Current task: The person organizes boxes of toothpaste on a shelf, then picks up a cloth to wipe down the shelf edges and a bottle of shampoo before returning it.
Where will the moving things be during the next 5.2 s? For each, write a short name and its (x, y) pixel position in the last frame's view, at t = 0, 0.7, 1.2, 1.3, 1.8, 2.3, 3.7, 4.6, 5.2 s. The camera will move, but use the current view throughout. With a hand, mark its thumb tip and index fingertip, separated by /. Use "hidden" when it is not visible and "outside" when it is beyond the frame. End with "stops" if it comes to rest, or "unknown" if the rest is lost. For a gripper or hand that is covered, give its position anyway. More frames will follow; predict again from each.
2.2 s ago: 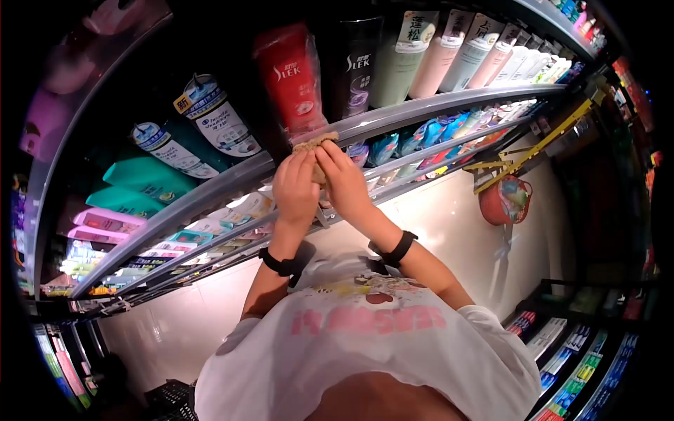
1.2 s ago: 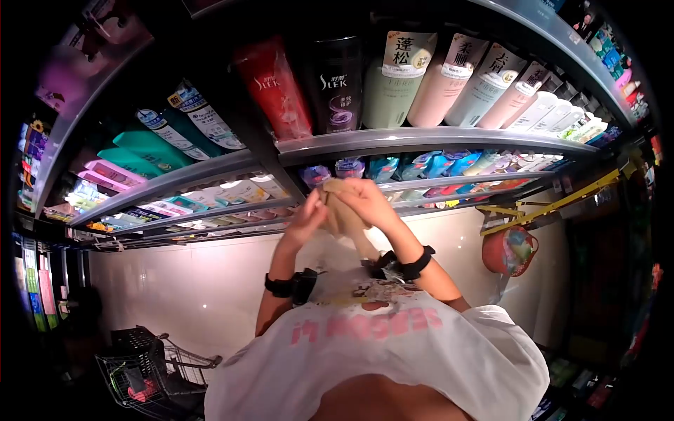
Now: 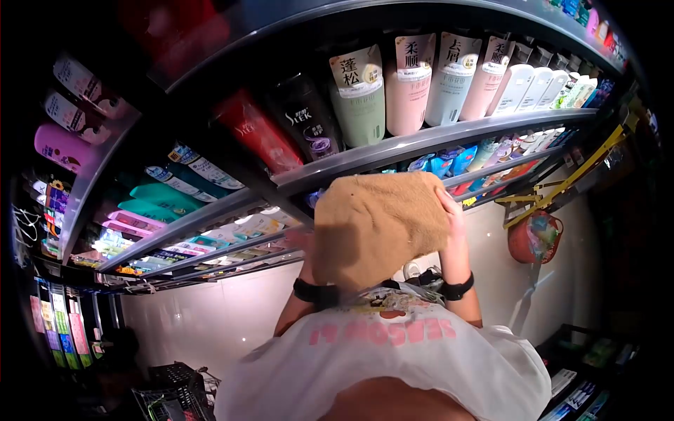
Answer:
tan cleaning cloth: (377, 226) (391, 233) (420, 198) (428, 204) (413, 218) (419, 217) (417, 222) (373, 234) (335, 228)
left hand: (302, 219)/(345, 208) (350, 212)/(363, 204) (313, 216)/(351, 198) (344, 215)/(370, 206) (358, 214)/(390, 207) (376, 240)/(381, 218) (361, 216)/(358, 222) (359, 234)/(359, 224) (335, 237)/(324, 221)
right hand: (439, 187)/(423, 177) (434, 209)/(423, 209) (472, 208)/(445, 188) (467, 214)/(440, 194) (444, 228)/(420, 213) (454, 202)/(441, 191) (475, 197)/(464, 191) (397, 235)/(390, 213) (347, 231)/(339, 220)

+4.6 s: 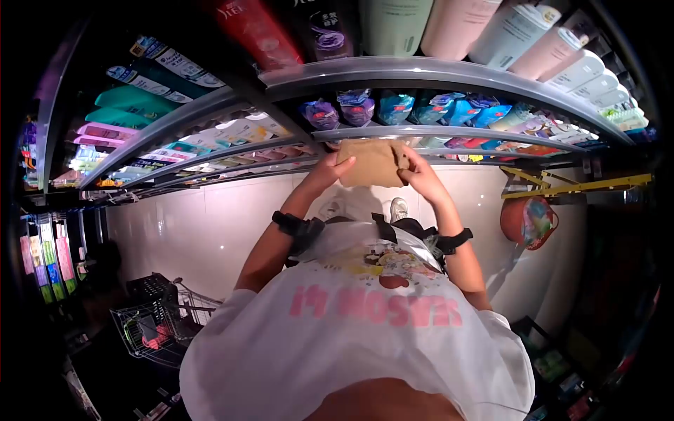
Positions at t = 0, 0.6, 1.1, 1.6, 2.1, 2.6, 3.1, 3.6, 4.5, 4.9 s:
tan cleaning cloth: (372, 163) (329, 146) (401, 141) (335, 148) (404, 147) (419, 144) (426, 147) (511, 153) (496, 149) (526, 152)
left hand: (355, 160)/(358, 149) (327, 156)/(319, 137) (398, 153)/(399, 136) (334, 158)/(330, 141) (403, 154)/(403, 136) (415, 154)/(414, 133) (427, 151)/(421, 132) (510, 156)/(509, 138) (489, 145)/(479, 126) (521, 156)/(521, 133)
right hand: (399, 171)/(396, 144) (342, 153)/(335, 139) (413, 148)/(410, 137) (348, 153)/(343, 142) (420, 148)/(414, 136) (427, 147)/(426, 139) (440, 146)/(433, 133) (520, 152)/(517, 142) (505, 149)/(498, 139) (529, 156)/(527, 142)

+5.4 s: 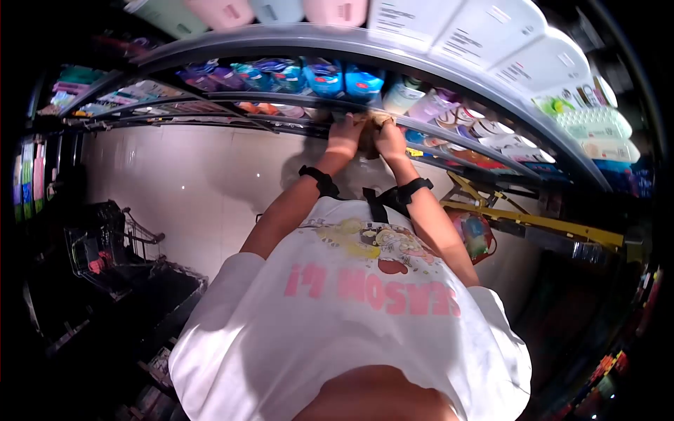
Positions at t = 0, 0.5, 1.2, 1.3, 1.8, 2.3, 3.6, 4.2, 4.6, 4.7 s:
tan cleaning cloth: (369, 131) (300, 120) (219, 115) (222, 115) (213, 113) (213, 94) (201, 93) (232, 112) (228, 108) (227, 106)
left hand: (355, 128)/(363, 116) (282, 120)/(289, 110) (211, 129)/(209, 120) (209, 124)/(209, 113) (197, 118)/(203, 106) (201, 112)/(205, 86) (187, 116)/(187, 89) (210, 72)/(202, 53) (214, 59)/(214, 51) (211, 64)/(211, 57)
right hand: (375, 127)/(384, 124) (311, 121)/(318, 109) (224, 112)/(228, 104) (232, 112)/(233, 102) (228, 124)/(231, 105) (225, 103)/(234, 85) (214, 98)/(224, 81) (238, 110)/(243, 96) (233, 102)/(239, 84) (232, 100)/(242, 78)

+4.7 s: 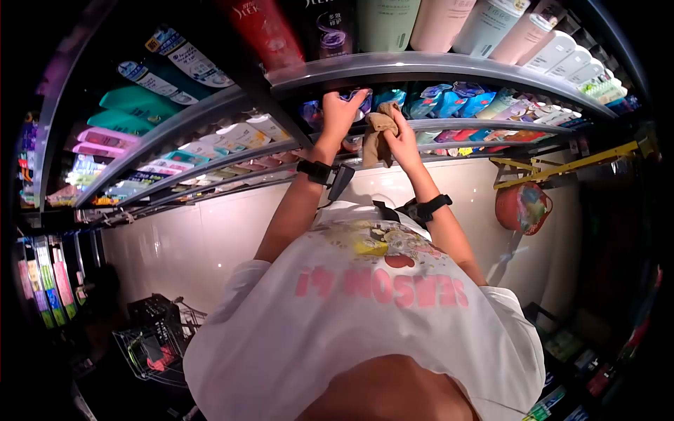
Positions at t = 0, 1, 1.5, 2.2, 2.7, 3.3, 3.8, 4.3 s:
tan cleaning cloth: (378, 136) (371, 183) (364, 224) (281, 211) (286, 213) (235, 271) (232, 275) (275, 262)
purple pump shampoo bottle: (359, 105) (362, 132) (348, 131) (280, 163) (281, 184) (254, 209) (219, 230) (233, 224)
left hand: (365, 90)/(359, 83) (380, 125)/(371, 92) (301, 168)/(343, 117) (235, 196)/(285, 153) (228, 203)/(277, 166) (202, 237)/(246, 189) (188, 269)/(218, 207) (188, 248)/(215, 211)
right hand: (386, 129)/(388, 106) (357, 178)/(354, 131) (349, 198)/(340, 156) (266, 243)/(271, 218) (266, 225)/(284, 185) (227, 284)/(229, 231) (237, 292)/(224, 277) (254, 244)/(244, 204)

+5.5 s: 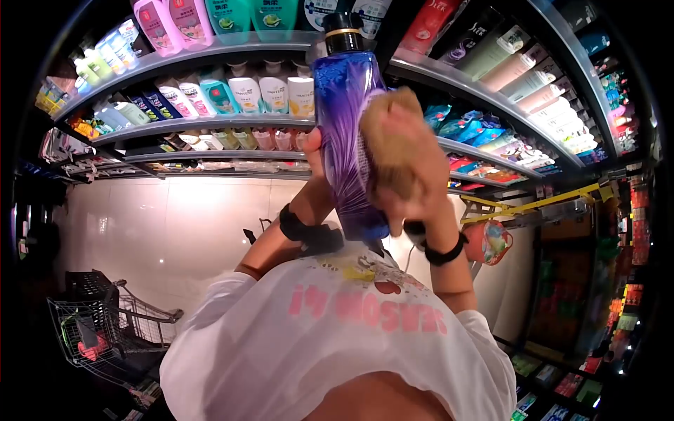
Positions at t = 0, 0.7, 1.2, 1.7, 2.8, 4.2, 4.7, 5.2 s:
tan cleaning cloth: (390, 142) (403, 153) (403, 201) (381, 195) (365, 195) (423, 191) (485, 125) (502, 122)
purple pump shampoo bottle: (352, 142) (346, 149) (349, 142) (349, 111) (344, 124) (415, 128) (417, 154) (439, 142)
left hand: (296, 119)/(371, 98) (278, 132)/(350, 105) (276, 112)/(375, 94) (340, 106)/(323, 88) (280, 107)/(362, 98) (407, 169)/(393, 102) (406, 182)/(412, 130) (435, 163)/(433, 115)
right hand: (380, 183)/(389, 149) (384, 200)/(391, 149) (362, 233)/(380, 185) (362, 171)/(370, 120) (349, 218)/(363, 208) (432, 188)/(420, 155) (486, 139)/(480, 106) (499, 153)/(500, 131)

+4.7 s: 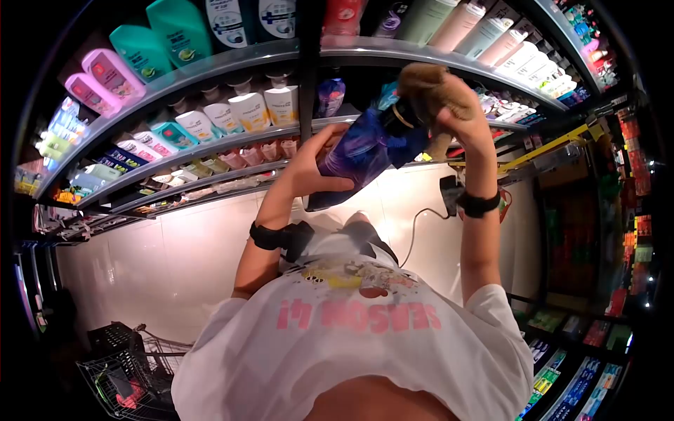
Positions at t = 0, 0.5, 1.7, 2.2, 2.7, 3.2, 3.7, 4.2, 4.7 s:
tan cleaning cloth: (432, 97) (452, 89) (423, 114) (402, 95) (392, 98) (377, 91) (389, 91) (375, 84) (414, 105)
purple pump shampoo bottle: (361, 151) (390, 126) (380, 138) (377, 109) (368, 97) (360, 97) (365, 91) (358, 92) (364, 83)
left hand: (353, 187)/(352, 125) (387, 154)/(375, 100) (359, 153)/(371, 128) (347, 135)/(363, 152) (347, 95)/(361, 92) (342, 92)/(356, 87) (342, 87)/(355, 84) (337, 99)/(351, 102) (394, 99)/(383, 81)
right hand: (435, 114)/(423, 76) (455, 127)/(452, 100) (416, 121)/(406, 97) (400, 97)/(391, 79) (390, 98)/(386, 81) (378, 87)/(373, 69) (381, 83)/(388, 67) (370, 85)/(376, 72) (404, 103)/(416, 83)

